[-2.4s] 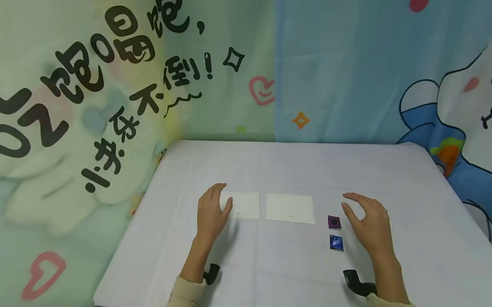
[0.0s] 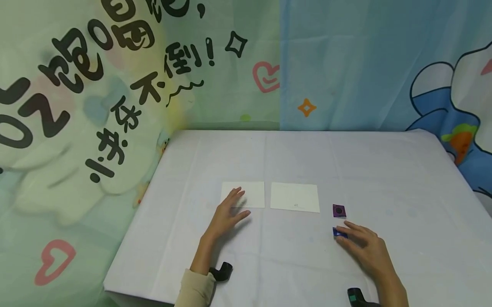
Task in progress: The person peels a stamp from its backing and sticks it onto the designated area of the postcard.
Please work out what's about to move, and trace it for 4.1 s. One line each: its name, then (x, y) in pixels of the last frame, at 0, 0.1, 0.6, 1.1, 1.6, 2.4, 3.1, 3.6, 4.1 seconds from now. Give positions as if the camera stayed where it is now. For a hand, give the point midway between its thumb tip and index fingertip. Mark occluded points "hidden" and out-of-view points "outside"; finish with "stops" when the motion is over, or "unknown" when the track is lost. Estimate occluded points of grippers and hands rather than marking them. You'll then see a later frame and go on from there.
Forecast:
blue stamp: (340, 232) (340, 233) (336, 233) (310, 231) (301, 227) (296, 223) (293, 222) stops
left hand: (257, 200) (260, 201) (277, 211) (299, 223) (303, 230) (300, 226) (296, 224) (298, 226) (298, 229)
right hand: (343, 230) (344, 230) (340, 228) (317, 222) (307, 216) (307, 211) (304, 216) (305, 216) (298, 218)

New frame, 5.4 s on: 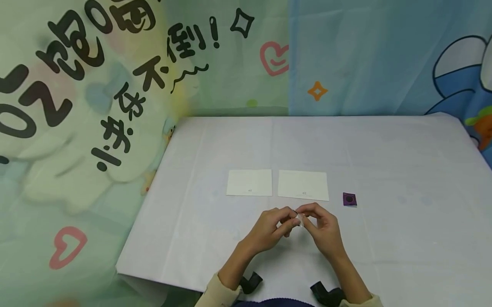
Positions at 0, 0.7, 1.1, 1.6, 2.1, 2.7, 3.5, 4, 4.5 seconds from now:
blue stamp: (300, 219) (298, 219) (298, 218) (301, 218) (300, 218) (301, 216) (298, 214) (293, 210) (292, 209)
white stamp backing paper: hidden hidden hidden (305, 215) (307, 213) (319, 209) (364, 216) (370, 221) (374, 222)
left hand: (306, 220) (304, 219) (304, 220) (306, 221) (305, 221) (304, 220) (301, 218) (297, 215) (296, 214)
right hand: (305, 210) (306, 212) (307, 211) (315, 209) (319, 208) (330, 207) (376, 213) (388, 218) (392, 220)

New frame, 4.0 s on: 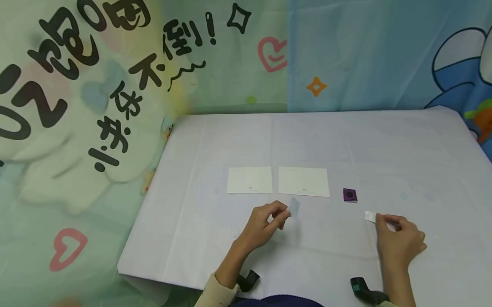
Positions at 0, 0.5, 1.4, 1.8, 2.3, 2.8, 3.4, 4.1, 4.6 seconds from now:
blue stamp: (294, 207) (292, 206) (287, 203) (289, 204) (297, 207) (298, 209) (296, 214) (283, 214) (283, 211)
left hand: (297, 212) (296, 212) (291, 209) (293, 209) (299, 212) (300, 214) (298, 213) (285, 204) (285, 202)
right hand: (388, 213) (392, 215) (396, 214) (379, 203) (326, 200) (314, 206) (311, 210) (295, 216) (296, 214)

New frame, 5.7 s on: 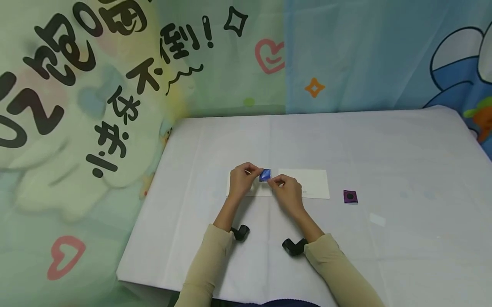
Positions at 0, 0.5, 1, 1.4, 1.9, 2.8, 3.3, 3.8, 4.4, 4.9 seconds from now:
left hand: (270, 169) (270, 170) (270, 171) (271, 172) (271, 172) (271, 172) (270, 172) (268, 171) (253, 164) (246, 178)
right hand: (279, 180) (279, 180) (279, 181) (280, 182) (279, 182) (279, 182) (280, 181) (280, 182) (281, 176) (267, 178)

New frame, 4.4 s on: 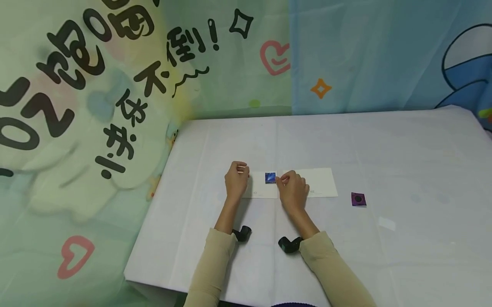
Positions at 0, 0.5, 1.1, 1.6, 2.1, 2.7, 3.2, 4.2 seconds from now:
left hand: (258, 165) (251, 179) (252, 180) unknown
right hand: (287, 178) (272, 180) (271, 181) (269, 180) (270, 179) (271, 187) (271, 186) (276, 175)

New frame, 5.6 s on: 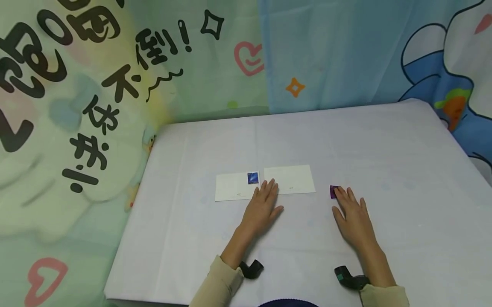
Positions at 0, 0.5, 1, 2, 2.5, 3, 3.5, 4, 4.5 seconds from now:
purple stamp: (336, 192) (336, 194) (336, 201) (336, 205) (334, 208) (323, 214) (301, 212) (297, 208) (295, 206)
left hand: (288, 193) (287, 195) (287, 195) (287, 195) (287, 196) (286, 196) (302, 204) (300, 208) (297, 207)
right hand: (341, 196) (341, 197) (341, 201) (343, 203) (339, 206) (330, 209) (311, 204) (306, 198) (306, 197)

